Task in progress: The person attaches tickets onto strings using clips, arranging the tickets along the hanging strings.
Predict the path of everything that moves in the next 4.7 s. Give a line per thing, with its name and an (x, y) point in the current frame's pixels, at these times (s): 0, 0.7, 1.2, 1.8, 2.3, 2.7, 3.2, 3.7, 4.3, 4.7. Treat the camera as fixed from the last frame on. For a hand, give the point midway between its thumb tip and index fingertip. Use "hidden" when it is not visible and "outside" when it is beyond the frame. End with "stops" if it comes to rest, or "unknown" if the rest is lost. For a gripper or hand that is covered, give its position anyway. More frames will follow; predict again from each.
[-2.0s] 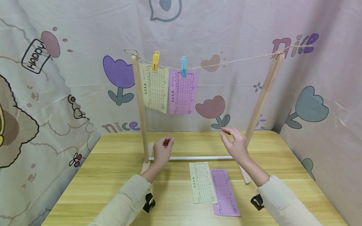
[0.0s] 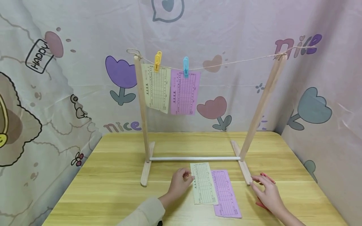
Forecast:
pale yellow ticket: (204, 183) (204, 183) (204, 184) (197, 186) (195, 187) (195, 187) (193, 186) stops
red clothespin: (261, 205) (264, 201) (264, 201) (263, 199) (263, 198) (263, 198) (262, 196) (259, 190) (253, 184) (247, 180)
left hand: (189, 178) (192, 182) (192, 183) (186, 183) (186, 181) (185, 182) (184, 182) (182, 183) (182, 182) (182, 180)
right hand: (250, 183) (254, 200) (255, 202) (254, 202) (255, 201) (255, 202) (255, 200) (253, 192) (247, 184) (242, 183)

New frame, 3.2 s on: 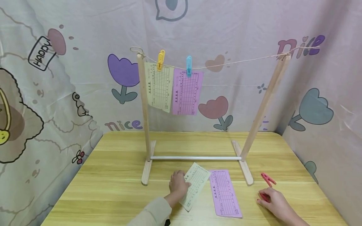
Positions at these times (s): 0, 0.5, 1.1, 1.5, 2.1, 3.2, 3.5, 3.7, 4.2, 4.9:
pale yellow ticket: (194, 186) (193, 188) (192, 188) (193, 187) (198, 178) (204, 160) (204, 153) (205, 147) (207, 137) (211, 125)
red clothespin: (263, 196) (260, 190) (255, 184) (248, 180) (246, 171) (240, 150) (241, 142) (239, 139) (239, 131) (240, 105)
left hand: (185, 181) (183, 182) (183, 181) (183, 179) (186, 171) (191, 154) (190, 147) (191, 142) (192, 131) (194, 120)
right hand: (256, 200) (253, 192) (248, 184) (243, 183) (242, 171) (239, 150) (241, 142) (240, 138) (239, 129) (239, 104)

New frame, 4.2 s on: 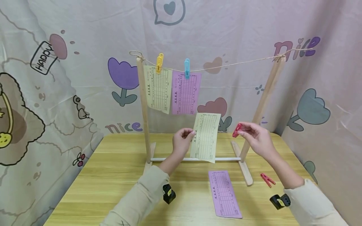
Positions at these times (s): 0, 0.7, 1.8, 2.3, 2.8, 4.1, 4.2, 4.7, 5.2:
pale yellow ticket: (205, 137) (209, 125) (212, 107) (213, 103) (213, 101) stops
red clothespin: (237, 131) (236, 106) (228, 66) (220, 59) (218, 65) (217, 70) stops
left hand: (191, 132) (193, 121) (196, 103) (197, 100) (197, 98) (198, 97) (198, 97) (197, 98) (198, 100)
right hand: (237, 129) (236, 105) (228, 62) (219, 53) (217, 57) (214, 63) stops

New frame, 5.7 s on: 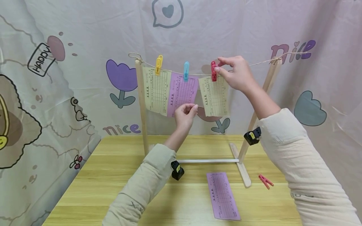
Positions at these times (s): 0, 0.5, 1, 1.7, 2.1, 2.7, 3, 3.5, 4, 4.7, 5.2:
left hand: (194, 106) (192, 112) (191, 118) (192, 130) (195, 141) (200, 158) (201, 163) (202, 176) (205, 183) (209, 189) (208, 190)
right hand: (214, 62) (223, 64) (227, 85) (229, 110) (233, 128) (238, 149) (240, 155) (246, 164) (256, 172) (267, 181) (268, 183)

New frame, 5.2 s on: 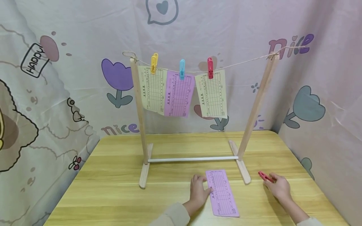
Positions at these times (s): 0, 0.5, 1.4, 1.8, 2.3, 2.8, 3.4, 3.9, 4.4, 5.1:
purple ticket: (222, 193) (215, 197) (211, 196) (211, 196) (210, 196) (211, 196) (211, 193) (212, 184) (211, 176) (210, 163)
red clothespin: (266, 177) (266, 178) (264, 178) (265, 178) (267, 176) (267, 173) (268, 171) (270, 167) (269, 161) (268, 150)
left hand: (207, 188) (204, 186) (204, 187) (203, 186) (202, 186) (202, 187) (202, 183) (202, 175) (201, 168) (200, 157)
right hand: (267, 180) (266, 182) (267, 183) (267, 182) (268, 180) (269, 177) (270, 173) (271, 168) (271, 161) (270, 150)

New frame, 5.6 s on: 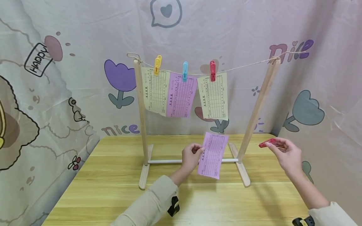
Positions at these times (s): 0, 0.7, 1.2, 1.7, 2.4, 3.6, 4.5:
purple ticket: (213, 155) (217, 144) (223, 135) (228, 128) (233, 117) (242, 107) (243, 104)
red clothespin: (268, 143) (270, 128) (269, 116) (266, 103) (265, 75) (253, 55) (250, 61)
left hand: (200, 150) (204, 139) (209, 129) (214, 122) (218, 111) (227, 102) (228, 98)
right hand: (270, 143) (272, 128) (271, 115) (269, 100) (268, 69) (255, 47) (249, 50)

